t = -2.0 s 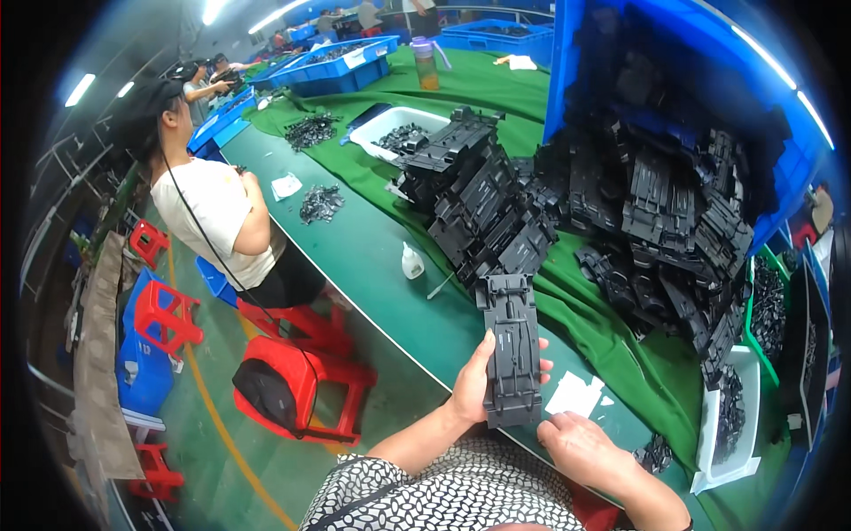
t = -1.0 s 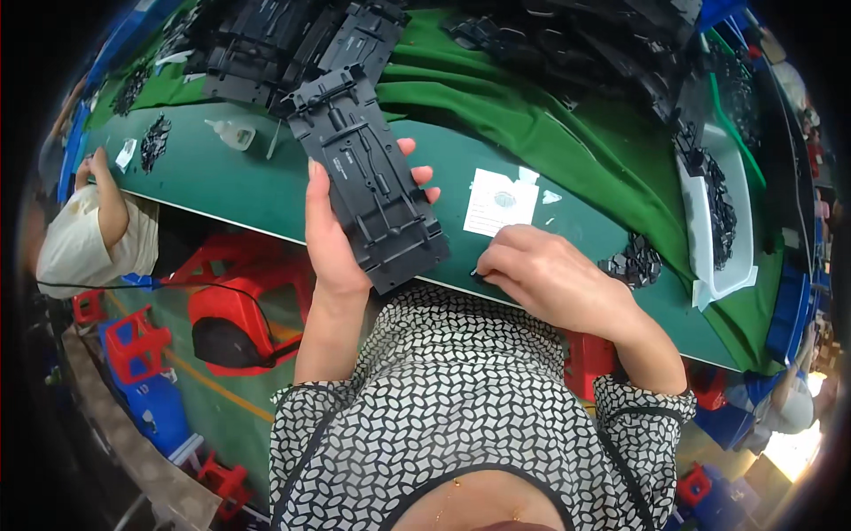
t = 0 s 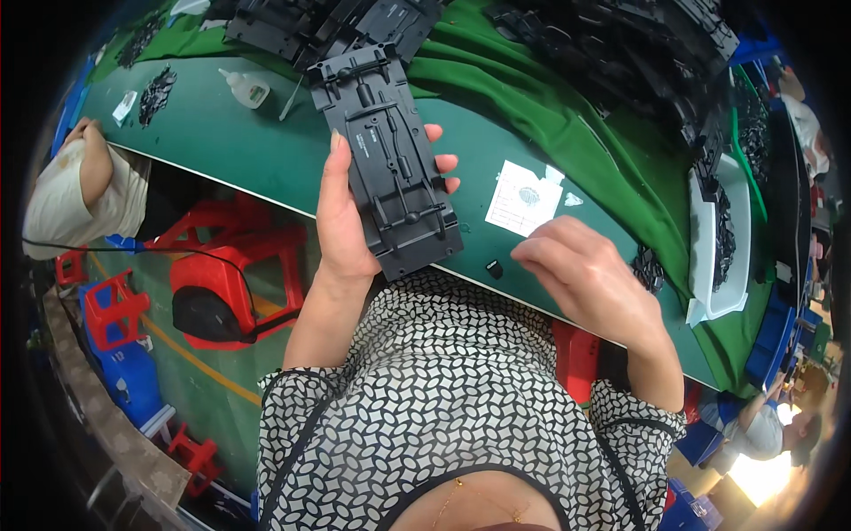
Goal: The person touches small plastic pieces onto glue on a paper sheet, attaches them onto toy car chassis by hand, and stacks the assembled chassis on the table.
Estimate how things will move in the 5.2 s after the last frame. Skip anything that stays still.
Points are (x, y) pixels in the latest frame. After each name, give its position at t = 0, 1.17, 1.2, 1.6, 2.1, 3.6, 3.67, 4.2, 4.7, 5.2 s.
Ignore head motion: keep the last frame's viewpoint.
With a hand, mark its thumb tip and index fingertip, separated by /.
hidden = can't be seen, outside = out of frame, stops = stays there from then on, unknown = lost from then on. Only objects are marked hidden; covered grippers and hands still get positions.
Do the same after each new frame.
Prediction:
black toy car chassis: (388, 159) (394, 155) (393, 158) (404, 139) (414, 121) (432, 113) stops
black toy car chassis: outside outside outside outside outside outside outside outside (245, 28) (242, 42)
small black plastic piece: (495, 269) (577, 240) (576, 239) (572, 266) (589, 245) (574, 221) stops
left hand: (326, 137)/(414, 116) (339, 138)/(421, 117) (337, 140)/(418, 116) (342, 123)/(423, 106) (357, 100)/(431, 94) outside unknown
right hand: (537, 272)/(525, 259) (579, 259)/(587, 249) (583, 252)/(590, 245) (567, 276)/(577, 275) (584, 252)/(603, 251) (568, 232)/(587, 230) (569, 233)/(588, 232) (573, 237)/(588, 233) (576, 234)/(589, 230) (578, 231)/(588, 227)

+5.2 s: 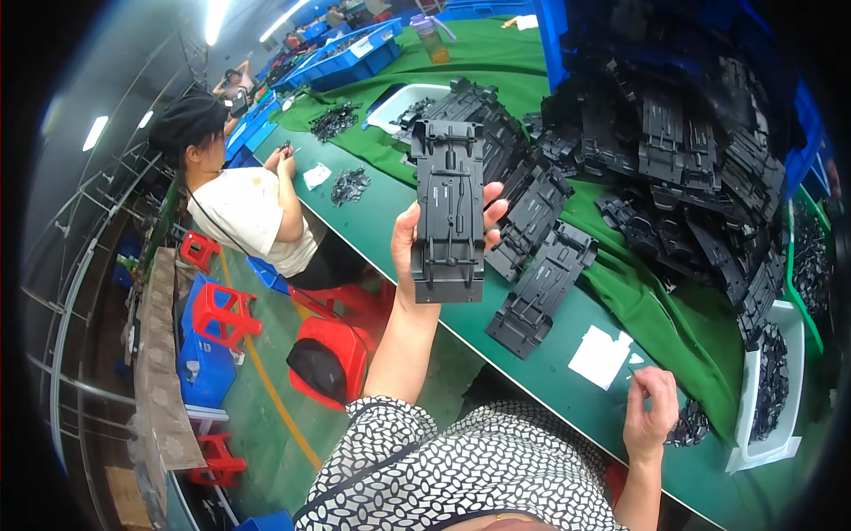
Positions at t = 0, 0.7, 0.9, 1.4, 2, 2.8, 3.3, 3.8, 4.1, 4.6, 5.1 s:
black toy car chassis: (448, 211) (429, 217) (432, 218) (384, 263) (383, 289) (495, 324) (498, 323) (516, 322) (520, 323) stops
small black plastic piece: (629, 377) (629, 375) (629, 375) (637, 370) (639, 378) (605, 355) (607, 358) (627, 356) (616, 357) (613, 346) (611, 349)
left hand: (412, 203)/(470, 175) (398, 223)/(454, 184) (411, 230)/(454, 185) (340, 290)/(395, 227) (335, 317)/(391, 256) (445, 324)/(523, 300) (449, 322)/(528, 300) (474, 309)/(543, 292) (485, 303)/(538, 288) (489, 308)/(546, 297) (488, 308)/(546, 298)
right hand: (636, 382)/(641, 377) (635, 381)/(639, 378) (635, 379)/(639, 375) (644, 379)/(648, 375) (650, 384)/(652, 377) (614, 362)/(617, 357) (618, 371)/(615, 360) (638, 355)/(641, 362) (623, 368)/(623, 363) (621, 357)/(624, 355) (619, 361)/(624, 359)

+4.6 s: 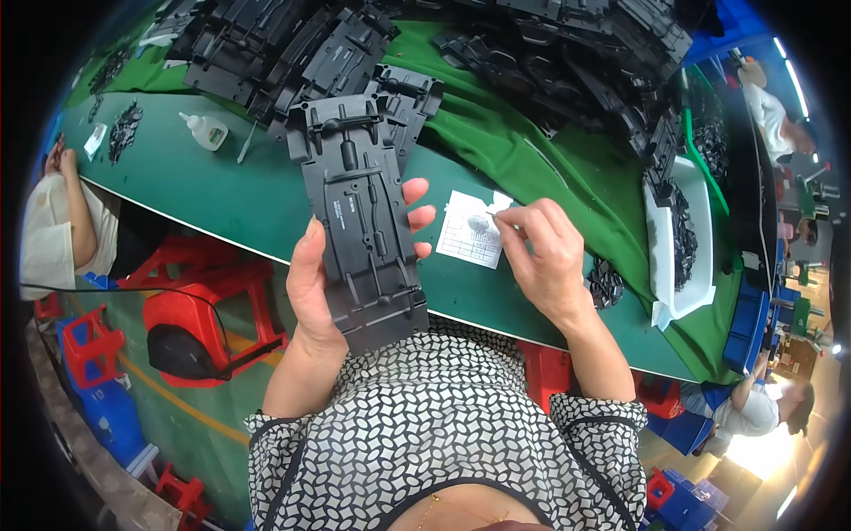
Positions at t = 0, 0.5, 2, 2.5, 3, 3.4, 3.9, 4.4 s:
black toy car chassis: (359, 223) (359, 223) (370, 219) (384, 215) (385, 218) (388, 218) (387, 225) (321, 231)
small black plastic piece: (489, 214) (487, 217) (506, 248) (461, 310) (451, 318) (448, 322) (447, 328) (454, 328)
left hand: (299, 215)/(382, 171) (298, 217)/(382, 173) (307, 214)/(391, 170) (340, 213)/(422, 169) (334, 230)/(431, 178) (336, 242)/(440, 183) (320, 252)/(440, 186) (262, 338)/(393, 194)
right hand: (504, 225)/(509, 223) (502, 230)/(508, 227) (520, 243)/(519, 248) (484, 319)/(476, 307) (471, 331)/(466, 317) (468, 334)/(463, 321) (470, 341)/(462, 328) (468, 337)/(469, 324)

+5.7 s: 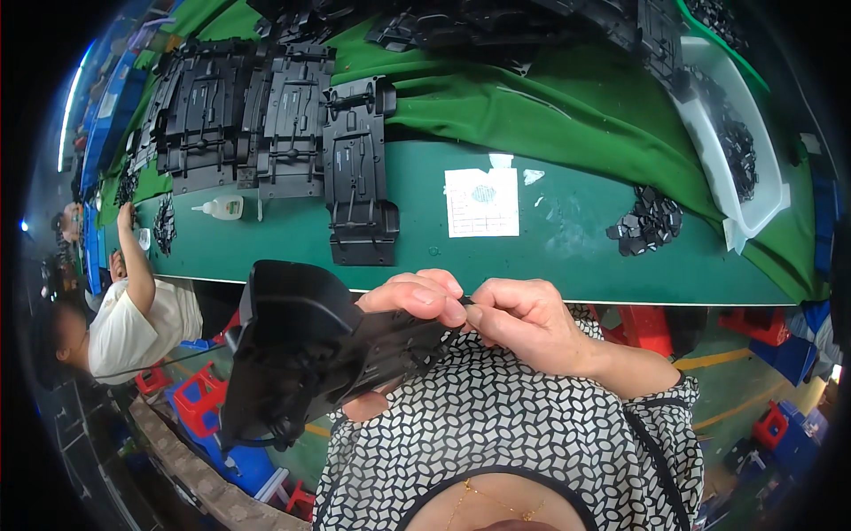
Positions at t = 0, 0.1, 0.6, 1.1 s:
black toy car chassis: (339, 356) (333, 351) (345, 241) (361, 236)
small black plastic piece: (465, 303) (465, 304) (646, 248) hidden
left hand: (349, 432)/(420, 306) (344, 431)/(414, 304) (288, 269)/(326, 186) (304, 258)/(347, 181)
right hand: (469, 315)/(472, 331) (466, 319)/(472, 334) (655, 250)/(658, 241) (641, 254)/(653, 244)

